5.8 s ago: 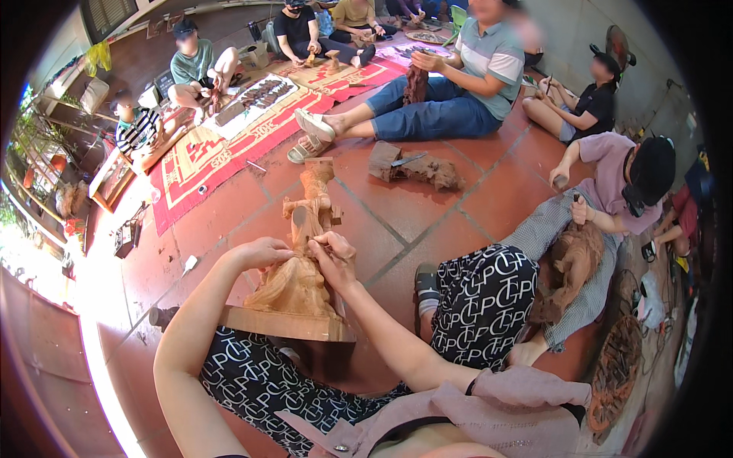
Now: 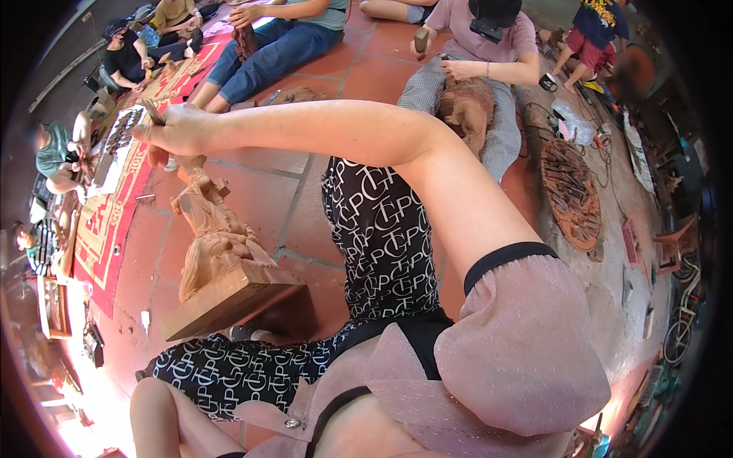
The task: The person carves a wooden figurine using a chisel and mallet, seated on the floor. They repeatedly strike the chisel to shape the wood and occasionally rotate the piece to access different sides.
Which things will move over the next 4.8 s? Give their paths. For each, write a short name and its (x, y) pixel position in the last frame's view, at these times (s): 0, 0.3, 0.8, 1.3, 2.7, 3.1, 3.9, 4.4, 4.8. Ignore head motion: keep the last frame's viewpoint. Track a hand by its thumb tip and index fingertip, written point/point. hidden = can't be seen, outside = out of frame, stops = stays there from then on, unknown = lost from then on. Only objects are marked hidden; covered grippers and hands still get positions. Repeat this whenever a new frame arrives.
carved wooden figurine: (223, 252) (223, 252) (223, 252) (223, 252) (230, 269) (227, 265) stops
flat metal chisel blade: (153, 116) (158, 143) (214, 108) (246, 154) (234, 199) (242, 186) (226, 212) stops
right hand: (149, 125)/(170, 157) (141, 158)/(157, 184) (205, 100)/(196, 104) (239, 149)/(236, 153) (228, 204)/(226, 199) (234, 189)/(233, 183) (212, 212)/(216, 206) stops

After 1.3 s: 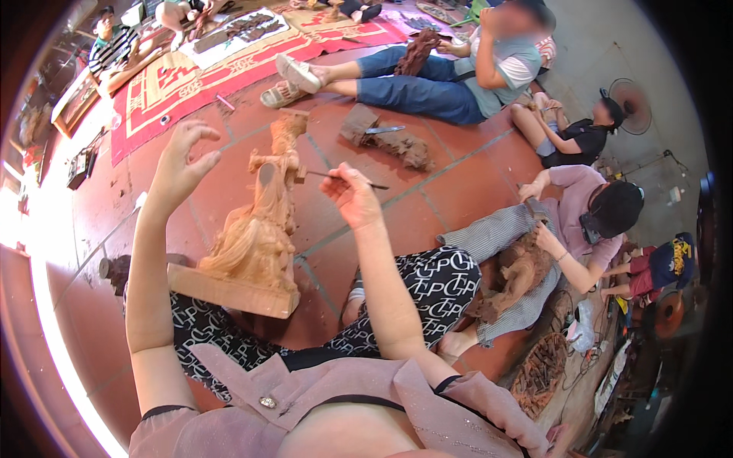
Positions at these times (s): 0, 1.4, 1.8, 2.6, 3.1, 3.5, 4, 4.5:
carved wooden figurine: (259, 229) (253, 250) (252, 245) stops
flat metal chisel blade: (347, 180) (303, 199) (318, 194) (292, 210) (295, 211) (293, 208) (292, 217) (300, 208)
left hand: (214, 156)/(212, 138) (245, 214)/(244, 212) stops
right hand: (345, 169)/(339, 170) (294, 199)/(295, 192) (309, 191)/(312, 184) (280, 199)/(287, 198) (282, 202)/(288, 204) (281, 197)/(289, 198) (278, 208)/(288, 211) (284, 199)/(292, 201)

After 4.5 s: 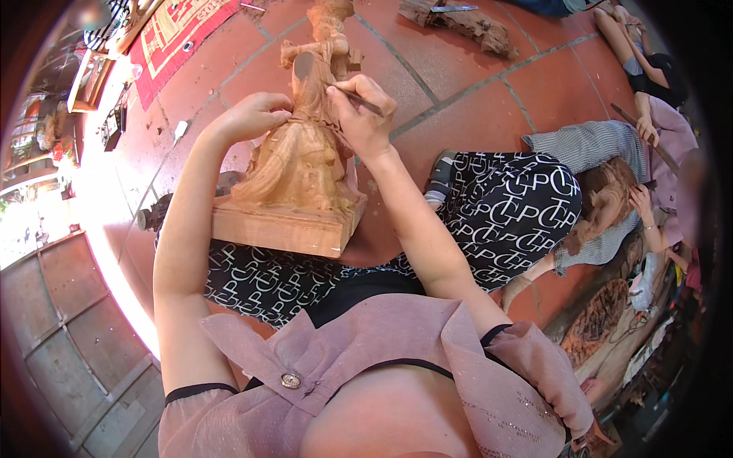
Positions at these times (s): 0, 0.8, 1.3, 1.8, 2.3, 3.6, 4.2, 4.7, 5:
carved wooden figurine: (300, 149) (299, 150) (300, 150) (304, 149) (303, 153) (301, 152) (298, 152) (292, 161) (307, 132)
flat metal chisel blade: (356, 100) (351, 105) (348, 115) (377, 89) (362, 87) (354, 78) (357, 79) (336, 86) (363, 77)
left hand: (287, 116)/(289, 113) (288, 116)/(291, 112) (287, 115)/(291, 112) (292, 114)/(293, 110) (290, 117)/(293, 113) (290, 116)/(292, 112) (287, 115)/(291, 112) (277, 130)/(284, 119) (299, 90)/(310, 67)
right hand: (334, 91)/(345, 92) (328, 100)/(341, 101) (323, 110)/(333, 112) (362, 83)/(358, 83) (342, 87)/(339, 80) (333, 88)/(332, 79) (337, 86)/(337, 78) (317, 97)/(319, 87) (342, 79)/(344, 73)

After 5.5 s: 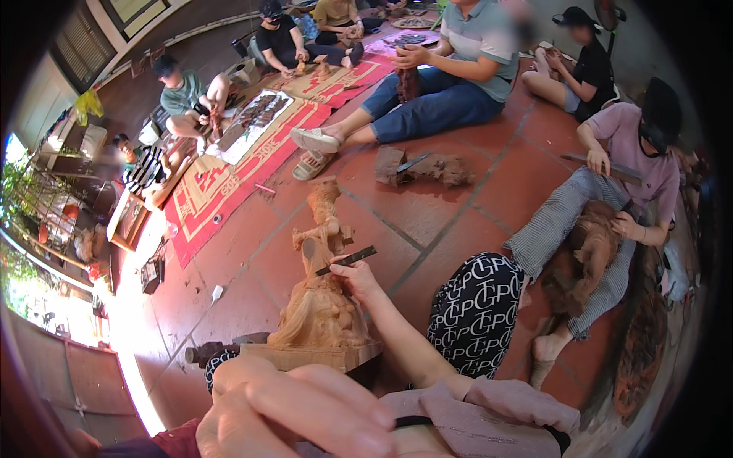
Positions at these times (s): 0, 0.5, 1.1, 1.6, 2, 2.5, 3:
carved wooden figurine: (322, 292) (322, 292) (322, 292) (322, 292) (322, 292) (315, 307) (316, 314)
flat metal chisel blade: (346, 261) (343, 262) (334, 259) (343, 259) (343, 260) (360, 241) (346, 231)
left hand: outside outside outside/(411, 456) outside (507, 444)/(504, 440) (285, 205)/(287, 203) (327, 225)/(327, 214)
right hand: (332, 266)/(333, 261) (328, 267)/(329, 261) (316, 259)/(319, 254) (323, 259)/(326, 254) (328, 261)/(330, 256) (348, 244)/(346, 242) (333, 234)/(331, 232)

